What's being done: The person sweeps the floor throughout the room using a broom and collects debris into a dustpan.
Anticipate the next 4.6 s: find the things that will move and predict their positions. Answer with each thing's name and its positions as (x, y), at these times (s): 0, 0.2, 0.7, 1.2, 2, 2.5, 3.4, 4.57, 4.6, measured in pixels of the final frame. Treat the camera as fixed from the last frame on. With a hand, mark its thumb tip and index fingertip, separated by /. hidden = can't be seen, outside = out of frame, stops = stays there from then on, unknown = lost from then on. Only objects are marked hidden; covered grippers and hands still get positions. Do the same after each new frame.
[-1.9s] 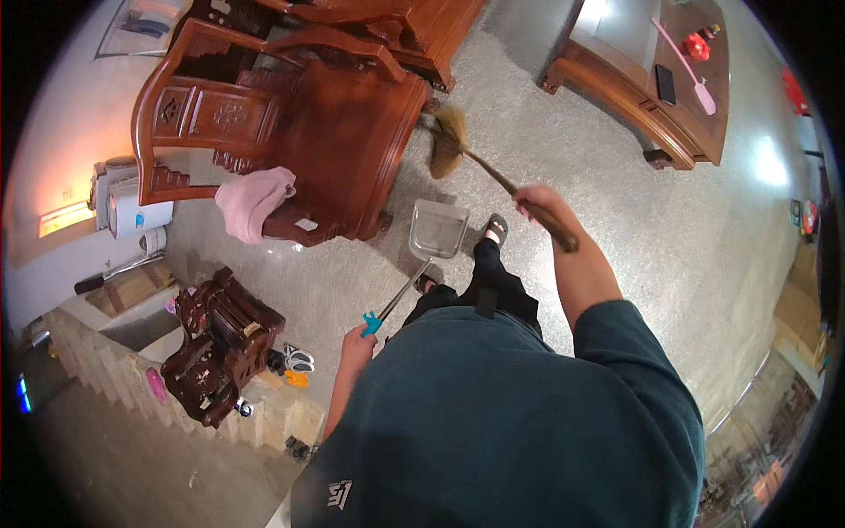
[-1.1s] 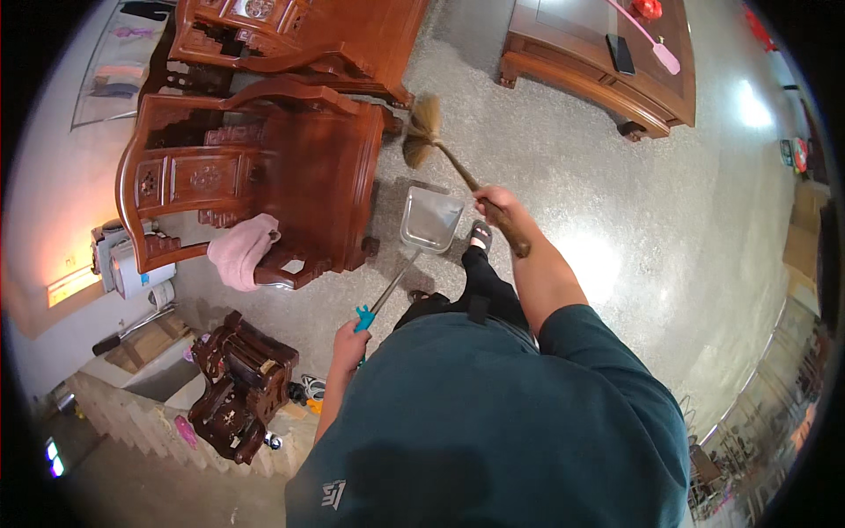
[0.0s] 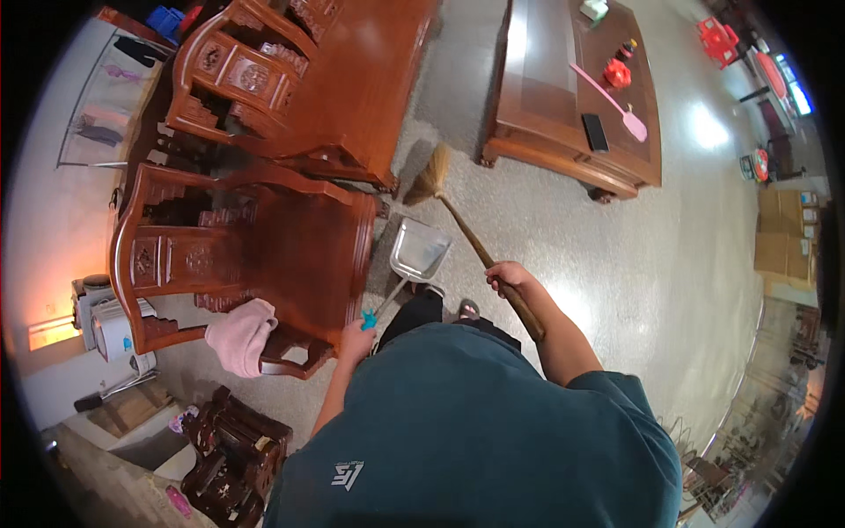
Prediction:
straw broom with long brown handle: (465, 228) (457, 219) (454, 112) (460, 93) (477, 48) (464, 167) (535, 244) (594, 274) (597, 273)
metal dustpan with blue-tipped long handle: (417, 253) (408, 242) (405, 201) (410, 195) (422, 198) (412, 230) (451, 259) (507, 211) (506, 210)
left hand: (371, 333)/(368, 329) (371, 313)/(367, 311) (368, 228)/(362, 231) (380, 286)/(372, 289) (383, 316)/(377, 319) (353, 361)/(351, 361) (370, 317)/(366, 317) (411, 243)/(412, 247) (410, 240)/(411, 243)
right hand: (486, 271)/(490, 276) (479, 254)/(484, 260) (479, 155)/(481, 160) (483, 118)/(489, 122) (475, 69)/(476, 73) (490, 209)/(489, 218) (553, 289)/(552, 296) (588, 308)/(589, 317) (589, 308)/(589, 317)

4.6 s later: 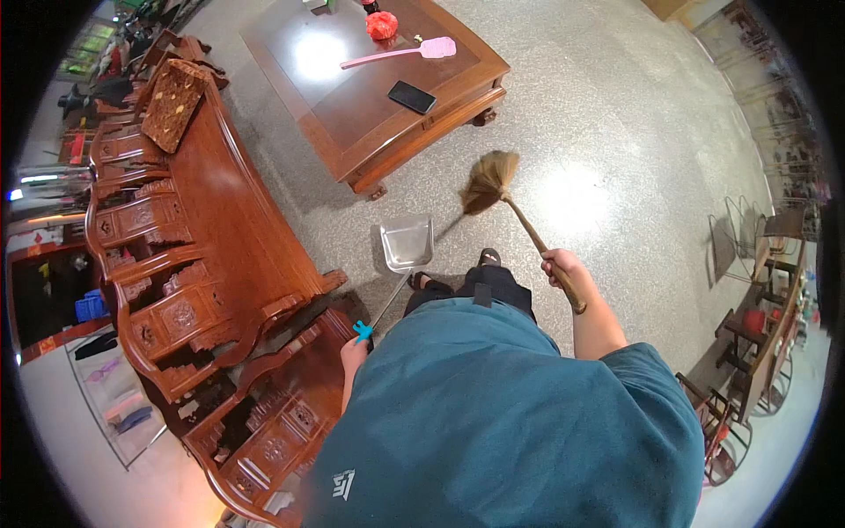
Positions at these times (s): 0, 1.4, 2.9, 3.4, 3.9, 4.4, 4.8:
straw broom with long brown handle: (522, 219) (535, 183) (493, 263) (530, 288) (581, 290) (509, 367) (536, 347)
metal dustpan with blue-tipped long handle: (407, 247) (436, 223) (396, 240) (391, 259) (430, 239) (446, 218) (456, 224)
left hand: (364, 341)/(367, 340) (372, 319)/(373, 315) (339, 303)/(341, 308) (338, 319)/(338, 322) (359, 288)/(363, 289) (369, 244)/(373, 242) (384, 238)/(384, 237)
right hand: (542, 252)/(547, 261) (558, 213)/(560, 216) (510, 319)/(511, 323) (544, 326)/(544, 328) (570, 344)/(571, 342) (458, 480)/(460, 485) (471, 429)/(471, 434)

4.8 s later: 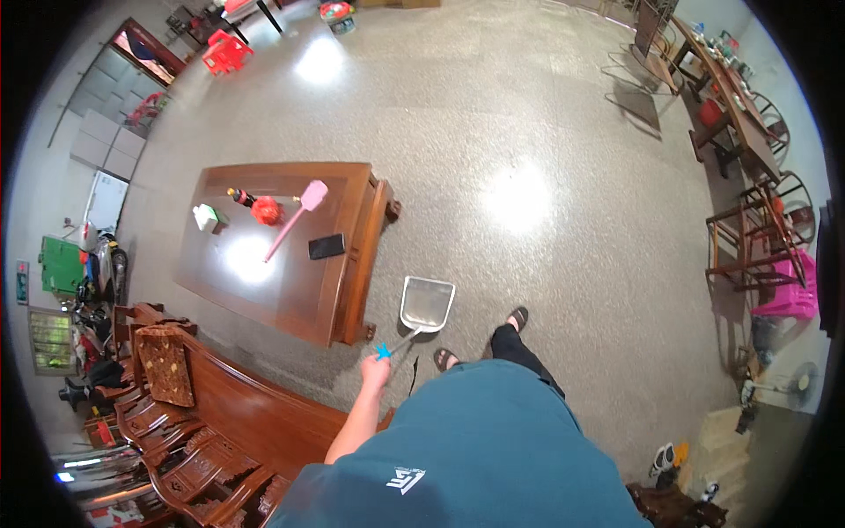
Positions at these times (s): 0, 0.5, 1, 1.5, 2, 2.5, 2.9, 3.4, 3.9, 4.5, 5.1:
straw broom with long brown handle: (570, 329) (574, 289) (587, 250) (613, 328) (557, 211) (578, 174) (661, 215) (651, 199) (579, 142) (634, 136) (620, 118)
metal dustpan with blue-tipped long handle: (425, 306) (449, 272) (479, 229) (480, 194) (471, 184) (461, 181) (480, 175) (486, 181) (504, 179) (486, 173) (492, 150)
left hand: (384, 360)/(385, 359) (406, 342)/(406, 339) (426, 294)/(427, 291) (433, 247)/(432, 246) (422, 225)/(421, 226) (424, 231)/(423, 231) (437, 218)/(439, 219) (439, 244)/(439, 244) (466, 241)/(467, 247) (460, 227)/(461, 227) (505, 213)/(495, 213)
right hand: (579, 432)/(584, 435) (582, 332)/(584, 338) (598, 327)/(600, 327) (631, 381)/(632, 382) (578, 258)/(580, 260) (621, 234)/(621, 232) (691, 269)/(693, 269) (674, 226)/(674, 230) (613, 169)/(612, 174) (680, 178)/(677, 175) (646, 132)/(647, 136)

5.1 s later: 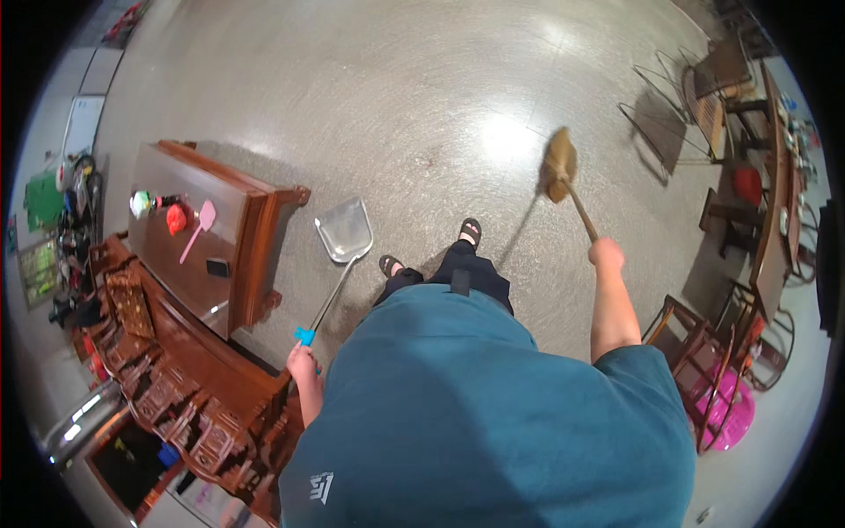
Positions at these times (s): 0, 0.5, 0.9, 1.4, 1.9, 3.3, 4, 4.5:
straw broom with long brown handle: (580, 207) (468, 190) (421, 211) (333, 211) (399, 207) (426, 210) (431, 210) (487, 184)
metal dustpan with blue-tipped long handle: (345, 235) (342, 244) (321, 267) (316, 276) (316, 276) (343, 233) (324, 250) (342, 234)
left hand: (307, 348)/(306, 337) (326, 350)/(325, 340) (321, 346)/(321, 339) (315, 366)/(314, 359) (310, 369)/(309, 361) (315, 324)/(315, 315) (298, 312)/(298, 304) (313, 279)/(313, 275)
right hand: (600, 250)/(601, 251) (518, 213)/(520, 209) (504, 263)/(505, 252) (400, 231)/(404, 224) (473, 224)/(475, 222) (476, 260)/(479, 277) (473, 304)/(484, 284) (514, 230)/(516, 224)

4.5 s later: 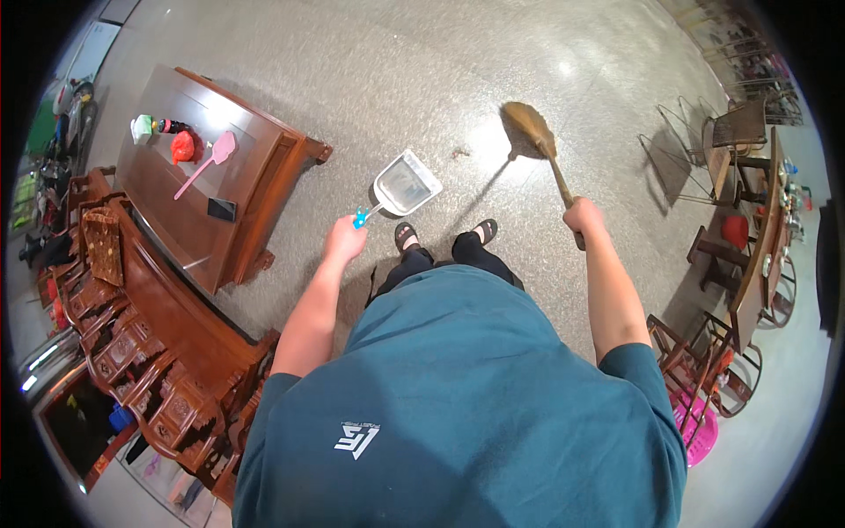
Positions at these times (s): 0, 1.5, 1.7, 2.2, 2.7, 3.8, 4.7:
straw broom with long brown handle: (556, 172) (546, 198) (535, 202) (463, 227) (561, 194) (456, 230) (449, 239)
metal dustpan with blue-tipped long handle: (404, 186) (409, 191) (398, 195) (389, 202) (396, 194) (389, 207) (350, 217)
left hand: (361, 229)/(358, 225) (377, 212)/(373, 211) (364, 215)/(363, 216) (360, 209)/(358, 207) (353, 221)/(353, 220) (364, 210)/(359, 207) (324, 239)/(324, 235)
right hand: (575, 217)/(574, 213) (561, 257)/(561, 246) (540, 246)/(541, 244) (531, 293)/(527, 265) (588, 277)/(592, 251) (547, 318)/(541, 292) (488, 288)/(486, 267)

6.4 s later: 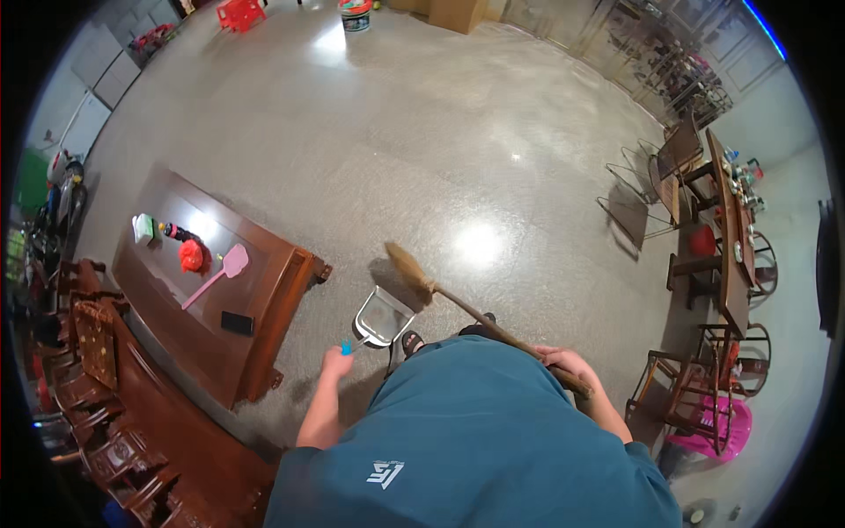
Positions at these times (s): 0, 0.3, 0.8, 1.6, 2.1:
straw broom with long brown handle: (469, 310) (531, 302) (554, 303) (471, 141) (505, 158)
metal dustpan with blue-tipped long handle: (382, 319) (384, 314) (398, 260) (379, 146) (343, 123)
left hand: (350, 356)/(347, 357) (353, 364)/(348, 367) (360, 341)/(358, 345) (353, 214)/(351, 216) (332, 172)/(331, 176)
right hand: (541, 364)/(527, 352) (558, 348)/(551, 342) (561, 331)/(562, 336) (502, 163)/(506, 166) (530, 175)/(535, 180)

